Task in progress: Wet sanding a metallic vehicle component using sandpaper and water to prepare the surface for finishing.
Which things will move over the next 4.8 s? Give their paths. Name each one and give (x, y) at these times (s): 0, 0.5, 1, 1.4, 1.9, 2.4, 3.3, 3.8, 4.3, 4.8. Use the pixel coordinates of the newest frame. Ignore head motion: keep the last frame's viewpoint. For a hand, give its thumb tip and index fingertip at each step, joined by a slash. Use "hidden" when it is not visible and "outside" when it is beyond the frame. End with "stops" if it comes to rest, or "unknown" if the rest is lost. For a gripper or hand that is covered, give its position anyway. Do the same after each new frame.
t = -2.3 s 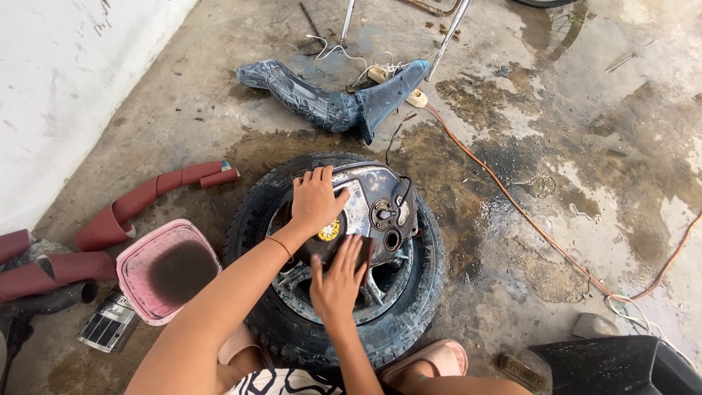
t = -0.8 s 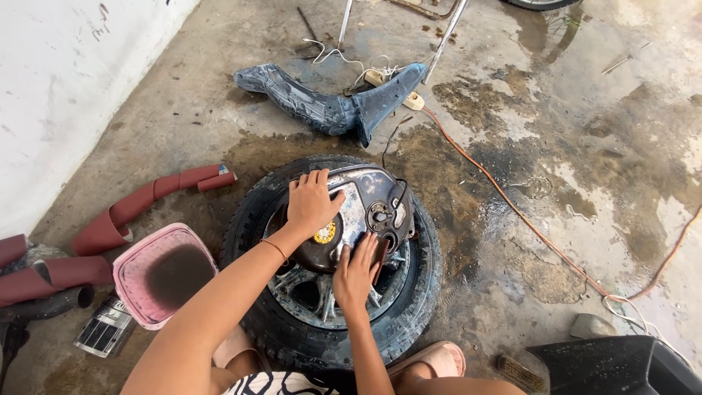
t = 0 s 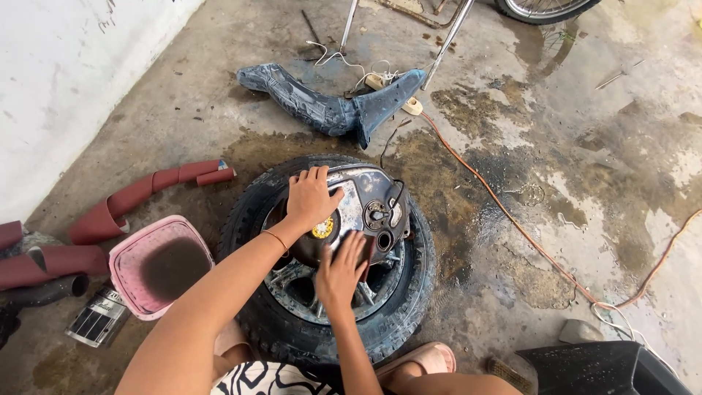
folded piece of dark red sandpaper: (364, 248) (372, 255) (376, 256) (348, 251) (350, 249) (362, 245) (376, 249) (368, 252) (360, 249) (353, 248)
right hand: (327, 244)/(353, 230) (337, 245)/(362, 234) (346, 246)/(369, 235) (307, 259)/(334, 237) (306, 260)/(334, 236) (318, 247)/(346, 229) (339, 244)/(365, 232) (331, 251)/(358, 235) (315, 256)/(344, 236) (308, 258)/(337, 235)

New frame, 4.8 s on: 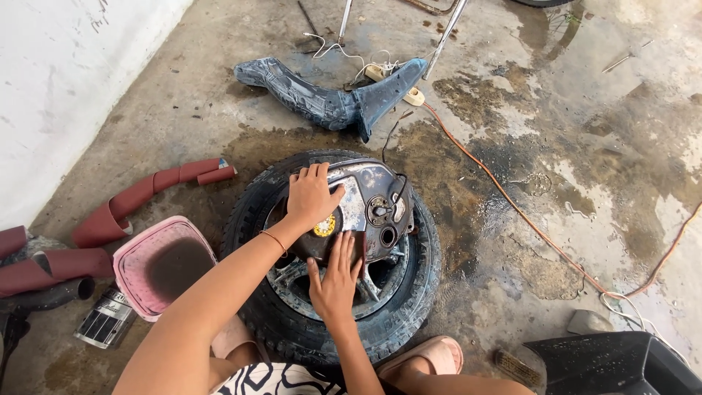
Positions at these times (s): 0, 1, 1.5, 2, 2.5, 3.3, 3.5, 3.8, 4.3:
folded piece of dark red sandpaper: (356, 245) (375, 243) (381, 244) (384, 242) (373, 244) (381, 245) (359, 244) (387, 243) (380, 244)
right hand: (310, 256)/(340, 232) (331, 240)/(362, 224) (342, 235)/(372, 225) (347, 238)/(374, 226) (336, 247)/(362, 228) (345, 240)/(370, 225) (315, 257)/(341, 232) (353, 240)/(376, 227) (347, 243)/(368, 226)

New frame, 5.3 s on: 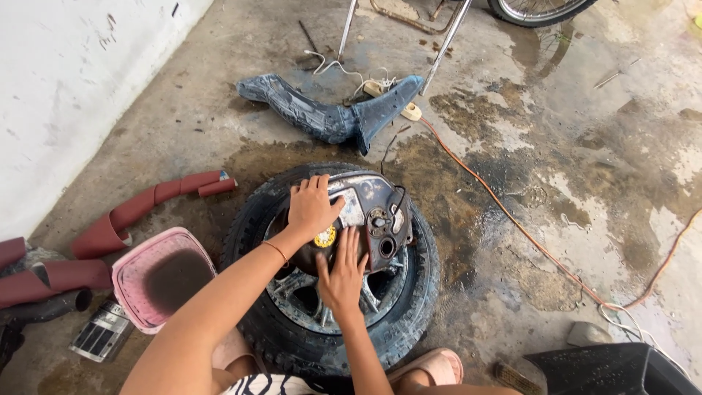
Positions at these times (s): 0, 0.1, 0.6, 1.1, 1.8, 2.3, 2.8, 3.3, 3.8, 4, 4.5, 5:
folded piece of dark red sandpaper: (360, 239) (368, 234) (367, 230) (366, 232) (375, 227) (373, 229) (374, 231) (374, 230) (375, 230) (367, 233) (371, 230) (375, 230)
right hand: (317, 252)/(344, 227) (323, 248)/(353, 221) (347, 241)/(352, 217) (343, 245)/(349, 220) (348, 232)/(359, 212) (343, 235)/(357, 214) (342, 238)/(358, 216) (341, 235)/(358, 216) (342, 234)/(359, 215) (339, 237)/(352, 218) (340, 236)/(356, 217) (341, 236)/(359, 217)

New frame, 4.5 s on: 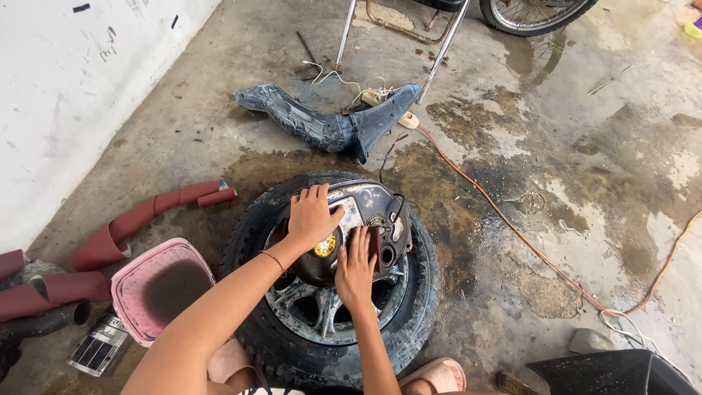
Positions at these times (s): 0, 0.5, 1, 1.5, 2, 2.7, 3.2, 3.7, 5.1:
folded piece of dark red sandpaper: (372, 240) (375, 240) (377, 240) (377, 241) (375, 244) (364, 250) (366, 251) (364, 252) (379, 257)
right hand: (341, 247)/(357, 227) (342, 246)/(360, 227) (342, 245)/(361, 226) (343, 248)/(361, 227) (342, 249)/(359, 228) (334, 259)/(349, 237) (334, 259)/(351, 237) (329, 262)/(349, 240) (347, 263)/(366, 244)

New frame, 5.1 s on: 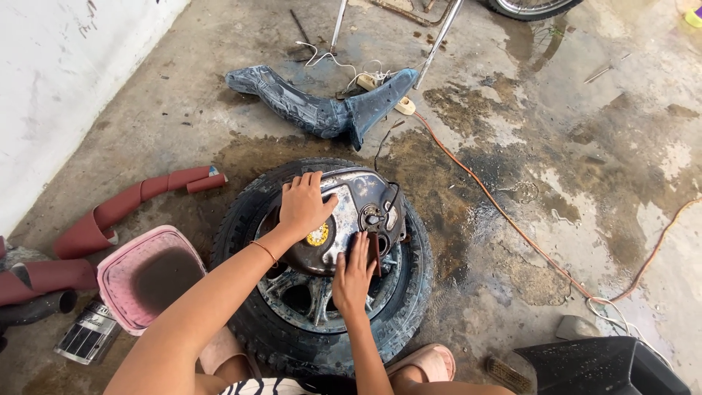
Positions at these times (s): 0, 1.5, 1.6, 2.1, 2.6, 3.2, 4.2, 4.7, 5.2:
folded piece of dark red sandpaper: (373, 247) (351, 243) (361, 239) (368, 231) (366, 217) (342, 215) (349, 193) (359, 208) (360, 213)
left hand: (337, 196)/(319, 174) (337, 195)/(320, 173) (338, 195)/(320, 173) (334, 199)/(318, 177) (328, 190)/(320, 174) (323, 184)/(324, 178) (327, 180)/(326, 178) (334, 189)/(326, 177) (331, 198)/(324, 178)
right hand: (341, 253)/(360, 233) (321, 264)/(330, 236) (334, 252)/(346, 229) (343, 244)/(350, 218) (338, 230)/(348, 204) (326, 237)/(323, 208) (336, 210)/(328, 186) (336, 222)/(342, 197) (332, 218)/(345, 198)

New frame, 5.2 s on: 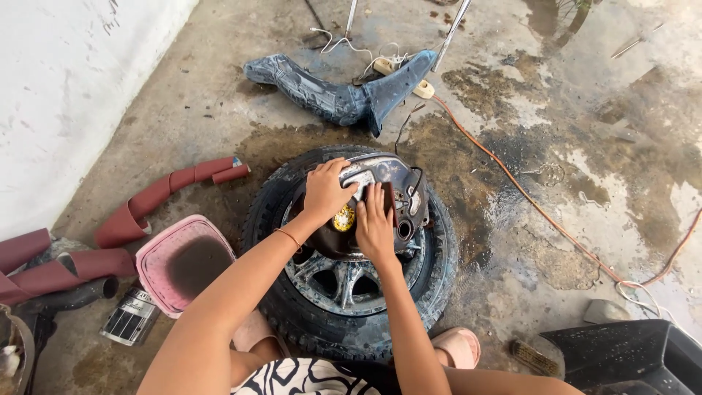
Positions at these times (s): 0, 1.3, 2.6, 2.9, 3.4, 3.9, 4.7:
folded piece of dark red sandpaper: (386, 197) (383, 230) (379, 244) (396, 240) (391, 249) (387, 243) (383, 236)
right hand: (360, 202)/(371, 182) (355, 235)/(368, 214) (337, 254)/(365, 231) (366, 236)/(387, 224) (359, 241)/(385, 232) (357, 242)/(378, 227) (343, 237)/(366, 219)

